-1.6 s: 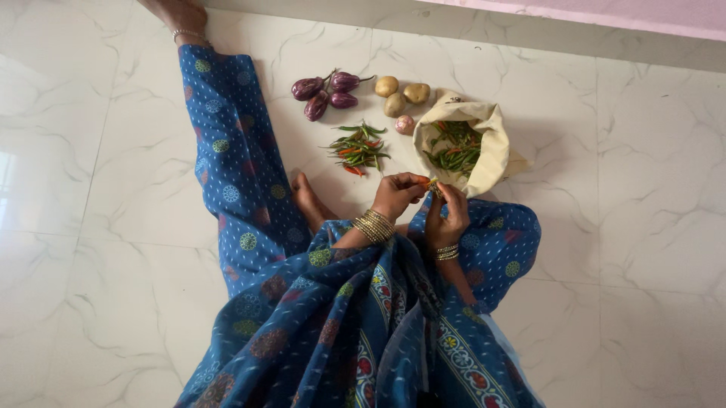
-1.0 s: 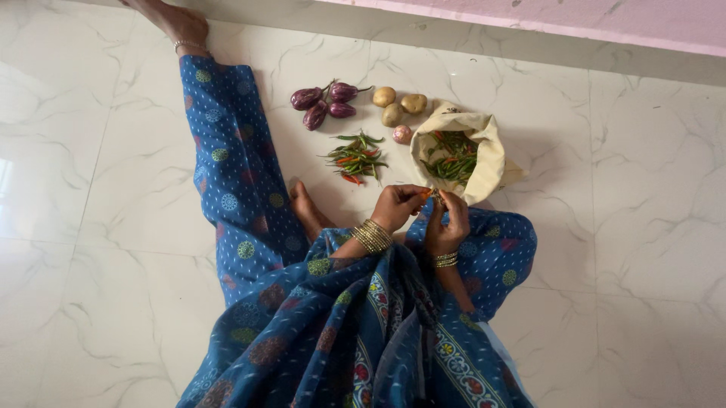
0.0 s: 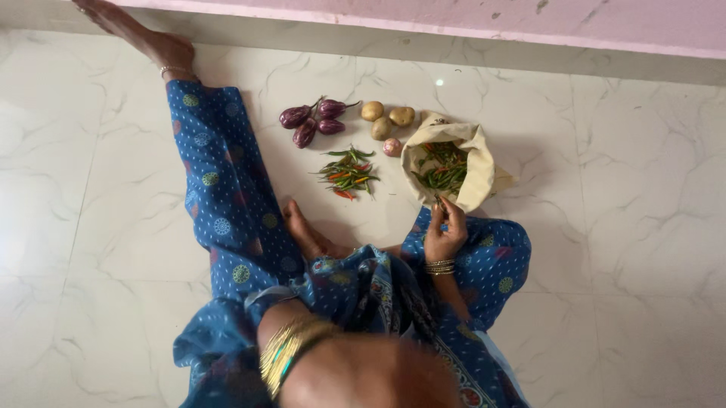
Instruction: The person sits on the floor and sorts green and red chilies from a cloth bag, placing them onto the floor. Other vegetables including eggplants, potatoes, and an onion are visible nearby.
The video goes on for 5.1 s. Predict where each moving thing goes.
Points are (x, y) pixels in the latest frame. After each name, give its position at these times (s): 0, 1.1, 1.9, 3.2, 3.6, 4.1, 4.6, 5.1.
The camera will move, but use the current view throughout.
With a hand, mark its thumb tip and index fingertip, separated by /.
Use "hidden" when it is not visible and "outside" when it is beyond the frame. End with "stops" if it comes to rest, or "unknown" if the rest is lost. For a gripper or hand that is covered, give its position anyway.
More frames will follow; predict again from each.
small green chili: hidden hidden hidden hidden (400, 196) (398, 220) stops
bunch of chili stems: (439, 202) (440, 202) (451, 200) (484, 187) (459, 197) (406, 228) (412, 222) (410, 222)
left hand: outside/(474, 388) (414, 403)/(463, 362) outside (440, 180)/(443, 172) (409, 198)/(404, 185) (395, 221)/(397, 213) (395, 225)/(402, 214) (399, 220)/(405, 212)
right hand: (438, 204)/(443, 195) (439, 205)/(444, 196) (447, 201)/(453, 193) (476, 184)/(482, 177) (451, 199)/(457, 190) (410, 228)/(409, 217) stops

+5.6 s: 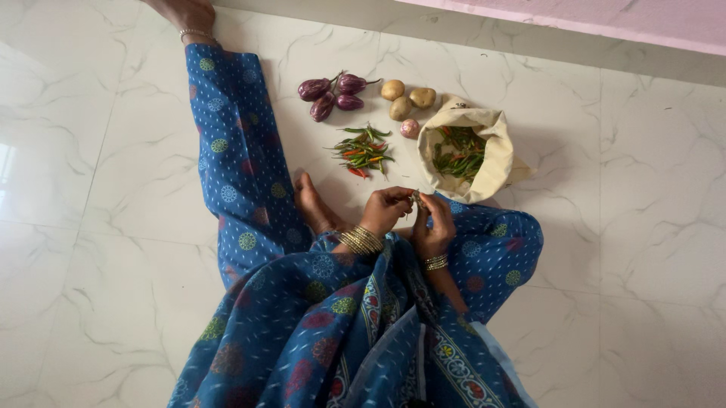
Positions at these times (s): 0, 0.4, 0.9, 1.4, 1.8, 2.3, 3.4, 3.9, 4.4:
small green chili: (411, 198) (411, 196) (408, 195) (412, 198) (385, 189) hidden hidden hidden hidden
long green chili: hidden hidden hidden hidden hidden hidden (450, 170) (427, 186) (431, 189)
bunch of chili stems: (420, 202) (419, 201) (415, 203) (421, 200) (420, 195) (499, 185) (471, 178) (435, 191) (441, 191)
left hand: (408, 202)/(412, 194) (409, 204)/(413, 195) (405, 202)/(413, 189) (410, 204)/(413, 193) (394, 191)/(395, 183) (409, 170)/(409, 165) (448, 175)/(454, 166) (425, 191)/(429, 183) (426, 197)/(430, 187)
right hand: (422, 203)/(422, 194) (422, 203)/(423, 194) (421, 202)/(421, 193) (424, 201)/(424, 192) (423, 199)/(426, 190) (492, 186)/(499, 181) (471, 180)/(481, 172) (436, 192)/(437, 183) (441, 191)/(442, 183)

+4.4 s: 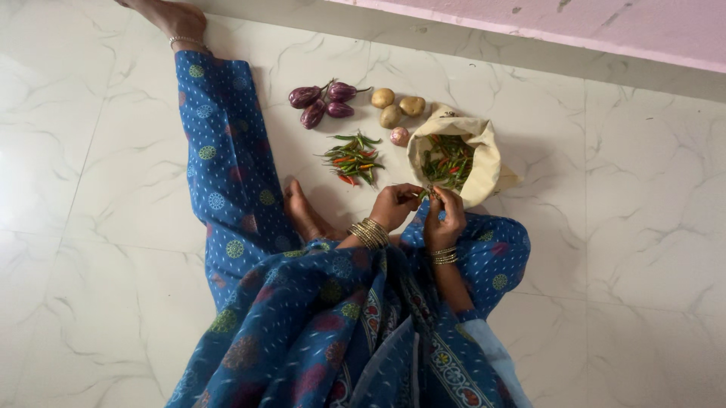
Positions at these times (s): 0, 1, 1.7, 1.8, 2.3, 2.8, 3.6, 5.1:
long green chili: (423, 194) (421, 193) (418, 195) (422, 194) (416, 191) (416, 191) (421, 193) (345, 192)
bunch of chili stems: (433, 196) (429, 195) (428, 198) (431, 195) (424, 199) (428, 195) (430, 195) (316, 271)
left hand: (418, 201)/(422, 192) (415, 202)/(420, 189) (417, 202)/(419, 192) (418, 201)/(422, 191) (414, 197)/(419, 184) (415, 198)/(420, 186) (417, 199)/(421, 189) (204, 91)/(199, 78)
right hand: (432, 196)/(434, 188) (431, 197)/(431, 188) (432, 198)/(431, 189) (433, 197)/(435, 188) (429, 199)/(429, 190) (431, 196)/(431, 188) (432, 197)/(433, 188) (319, 277)/(308, 274)

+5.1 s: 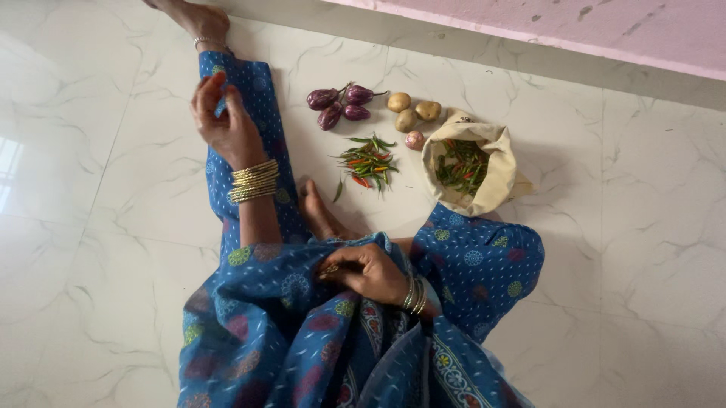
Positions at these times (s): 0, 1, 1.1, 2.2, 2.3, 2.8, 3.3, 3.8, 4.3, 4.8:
slender green chili: hidden hidden hidden hidden hidden (420, 199) (435, 217) stops
bunch of chili stems: (329, 270) hidden hidden (494, 199) (493, 198) (483, 195) (446, 227) (434, 230) (441, 230) (433, 228)
left hand: (230, 89)/(226, 77) (346, 163)/(349, 151) (364, 175)/(361, 163) (478, 187)/(477, 184) (471, 186)/(473, 173) (416, 209)/(416, 203) (423, 225)/(430, 214) stops
right hand: (332, 276)/(322, 272) (321, 307)/(311, 305) (332, 295)/(322, 292) (490, 201)/(491, 195) (490, 200)/(492, 194) (477, 196)/(486, 184) (444, 225)/(447, 214) (436, 227)/(436, 218) (441, 226)/(444, 218) (438, 229)/(438, 218)

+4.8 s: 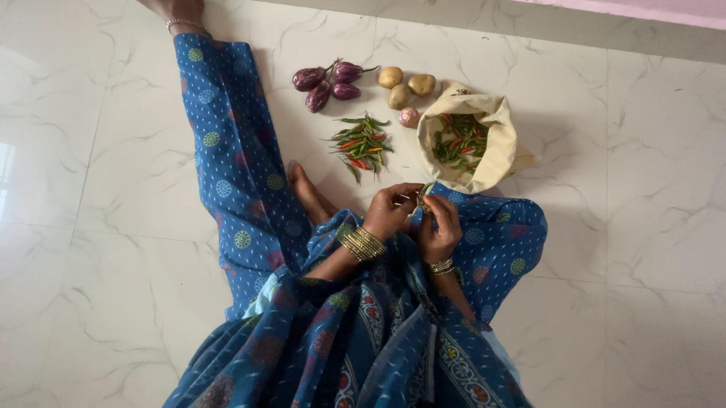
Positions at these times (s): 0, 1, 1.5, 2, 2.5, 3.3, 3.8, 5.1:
slender green chili: (422, 193) (418, 195) (425, 197) (424, 196) (418, 199) (418, 196) (393, 180) hidden
bunch of chili stems: (425, 205) (424, 203) (434, 203) (433, 205) (426, 205) (425, 206) (437, 193) (472, 167)
left hand: (416, 203)/(421, 189) (415, 204)/(419, 191) (416, 207)/(424, 192) (416, 206)/(423, 191) (415, 203)/(421, 190) (414, 204)/(417, 192) (393, 187)/(393, 178) (448, 158)/(446, 147)
right hand: (430, 205)/(429, 195) (428, 204)/(426, 195) (437, 203)/(437, 192) (433, 202)/(434, 194) (428, 205)/(429, 195) (428, 205)/(427, 194) (437, 196)/(441, 187) (472, 171)/(477, 160)

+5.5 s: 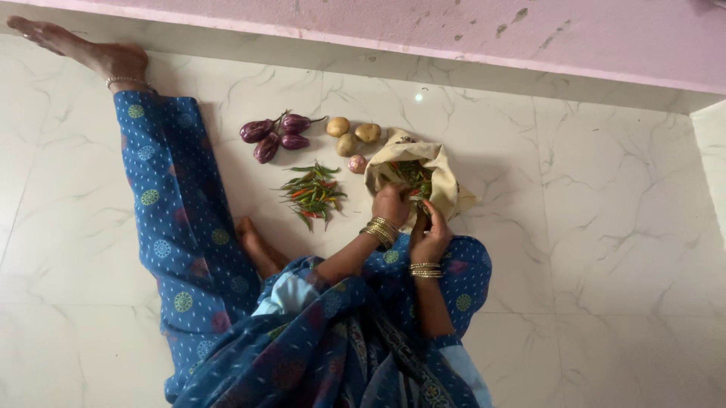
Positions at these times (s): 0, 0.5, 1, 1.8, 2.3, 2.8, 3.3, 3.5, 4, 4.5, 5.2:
thin green chili: hidden (396, 220) (378, 220) (387, 226) (389, 221) (391, 224) (390, 219) (390, 223) (387, 223) (354, 206) hidden
bunch of chili stems: (421, 205) (404, 227) (395, 225) (395, 233) (392, 232) (402, 230) (396, 230) (400, 227) (396, 229) (409, 219) (435, 216)
left hand: (407, 192)/(410, 185) (394, 227)/(396, 218) (378, 217)/(374, 212) (387, 228)/(393, 221) (386, 226)/(391, 216) (390, 230)/(396, 220) (386, 231)/(391, 215) (388, 229)/(393, 216) (388, 225)/(392, 214) (357, 205)/(355, 196) (424, 207)/(420, 201)
right hand: (422, 211)/(426, 200) (408, 223)/(406, 211) (401, 229)/(399, 219) (399, 229)/(395, 219) (399, 231)/(394, 221) (404, 227)/(402, 217) (401, 231)/(396, 219) (403, 227)/(402, 217) (401, 229)/(398, 218) (410, 222)/(412, 213) (435, 217)/(442, 209)

